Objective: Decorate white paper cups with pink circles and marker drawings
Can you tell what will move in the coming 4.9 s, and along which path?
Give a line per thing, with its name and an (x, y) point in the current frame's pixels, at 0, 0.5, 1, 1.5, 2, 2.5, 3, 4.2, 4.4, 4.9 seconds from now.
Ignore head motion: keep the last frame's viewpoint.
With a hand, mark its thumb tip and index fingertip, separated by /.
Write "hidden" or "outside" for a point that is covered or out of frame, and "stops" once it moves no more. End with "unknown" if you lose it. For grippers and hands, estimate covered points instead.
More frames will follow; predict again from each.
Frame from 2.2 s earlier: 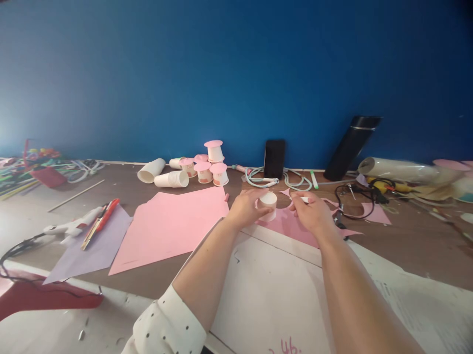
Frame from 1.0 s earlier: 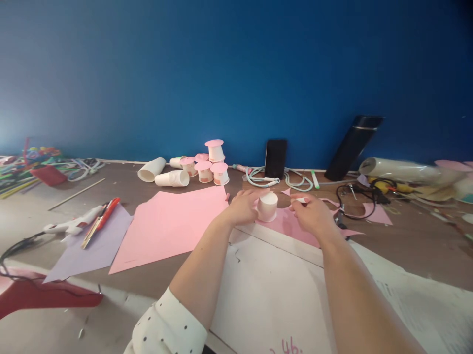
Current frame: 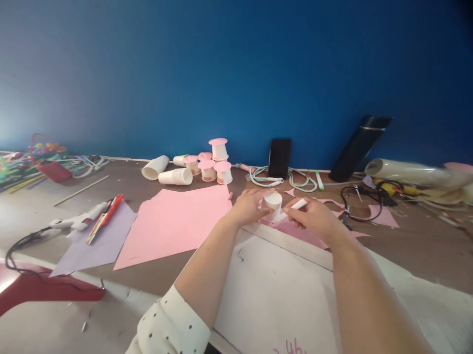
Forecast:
white marker pen: (296, 206) (281, 219) (278, 219) (277, 218) (278, 218) (280, 218) (283, 218) (292, 217) (294, 216) (301, 213)
left hand: (271, 210)/(275, 190) (266, 211)/(274, 191) (265, 209)/(275, 191) (263, 209)/(275, 191) (264, 209)/(274, 191) (265, 210)/(275, 191) (270, 209)/(274, 190) (278, 202)/(274, 191) stops
right hand: (286, 209)/(287, 217) (272, 221)/(265, 217) (268, 220)/(261, 217) (267, 220)/(261, 216) (266, 219)/(260, 216) (268, 220)/(264, 219) (278, 221)/(270, 219) (285, 219)/(279, 217) (288, 220)/(281, 216) (295, 217)/(288, 215)

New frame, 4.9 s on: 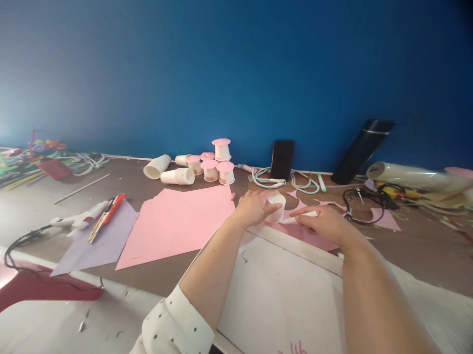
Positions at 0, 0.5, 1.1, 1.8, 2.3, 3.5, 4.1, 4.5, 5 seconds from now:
white marker pen: (305, 215) (308, 213) (308, 210) (307, 209) (305, 208) (302, 204) (302, 202) (301, 201) (299, 198)
left hand: (282, 203)/(278, 192) (282, 203)/(279, 192) (282, 203)/(279, 192) (282, 203)/(279, 193) (282, 203)/(278, 192) (281, 203)/(278, 192) (274, 194)/(277, 193) stops
right hand: (299, 219)/(291, 217) (302, 216)/(295, 216) (302, 213)/(297, 214) (301, 211)/(296, 211) (299, 209)/(294, 208) (289, 203)/(288, 205) (288, 202)/(288, 206) (287, 202)/(290, 208) (283, 199)/(290, 205)

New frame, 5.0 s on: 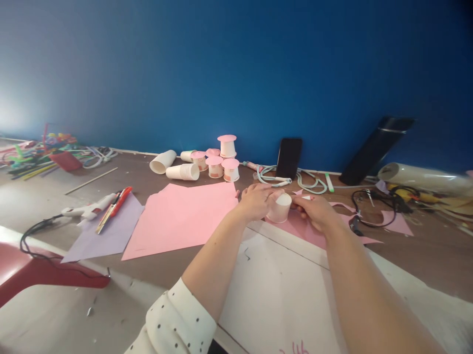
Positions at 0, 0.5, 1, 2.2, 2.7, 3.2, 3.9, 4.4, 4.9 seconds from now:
white marker pen: (305, 198) (305, 198) (299, 194) (285, 184) (283, 183) (280, 183) (276, 182) (293, 176) (351, 199)
left hand: (279, 191)/(283, 190) (285, 199)/(284, 191) stops
right hand: (289, 198)/(295, 204) (288, 199)/(296, 203) (287, 198)/(295, 200) (277, 191)/(285, 190) unknown

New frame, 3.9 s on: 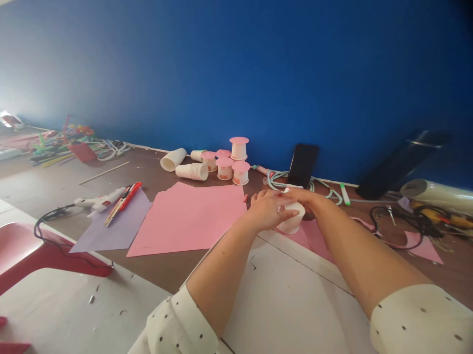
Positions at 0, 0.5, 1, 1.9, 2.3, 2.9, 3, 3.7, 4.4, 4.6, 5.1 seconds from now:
white marker pen: (287, 190) (307, 184) (379, 219) (292, 227) (291, 227) (287, 228) (286, 228) (288, 229) (290, 230) (292, 231) (335, 235)
left hand: (299, 212)/(295, 200) (299, 211)/(297, 200) (297, 210)/(296, 200) (290, 201)/(297, 199) stops
right hand: (272, 201)/(275, 200) (297, 176)/(299, 183) (371, 211)/(364, 205) (284, 225)/(281, 220) (282, 225)/(280, 217) (279, 226)/(277, 220) (278, 226)/(277, 221) (279, 226)/(278, 222) (285, 229)/(282, 228) (287, 230)/(283, 230) (324, 229)/(323, 220)

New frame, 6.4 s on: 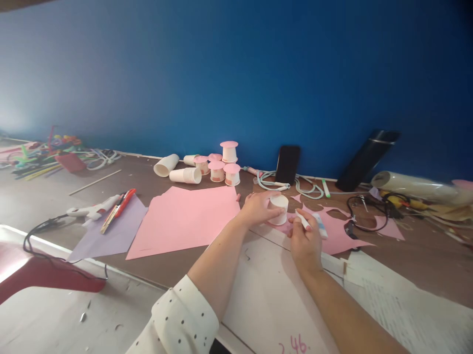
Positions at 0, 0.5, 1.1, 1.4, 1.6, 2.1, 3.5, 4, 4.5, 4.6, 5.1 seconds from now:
white paper cup: (278, 209) (242, 185) (238, 184) (237, 184) (237, 184) (235, 189) stops
white marker pen: (303, 220) (302, 220) (300, 219) (300, 219) (299, 218) (298, 220) (295, 214) stops
left hand: (282, 209)/(282, 194) (247, 186)/(239, 174) (242, 188)/(233, 174) (244, 188)/(232, 174) (245, 187)/(232, 173) (253, 185)/(252, 171) (284, 205)/(286, 210) (283, 205)/(283, 213) (280, 207)/(279, 214) stops
right hand: (297, 216)/(297, 210) (296, 216)/(295, 211) (295, 216)/(294, 210) (295, 216)/(294, 211) (295, 216)/(294, 211) (293, 215)/(293, 211) (287, 218)/(288, 206) stops

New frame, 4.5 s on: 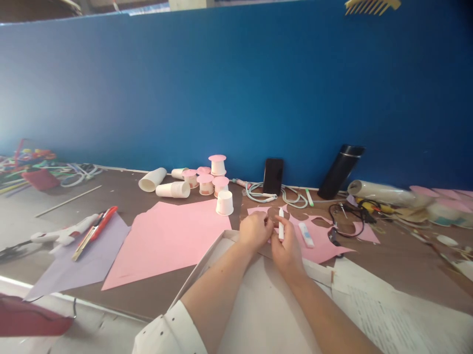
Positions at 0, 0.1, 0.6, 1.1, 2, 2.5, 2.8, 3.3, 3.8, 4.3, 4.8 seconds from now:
left hand: (268, 219)/(267, 226) (268, 219)/(267, 226) (267, 221)/(267, 227) (267, 222)/(266, 227) (266, 222)/(266, 227) (264, 220)/(264, 226) (264, 221)/(264, 226) (264, 221)/(264, 227) (264, 221)/(264, 227) (264, 221)/(264, 226) (259, 217)/(260, 222)

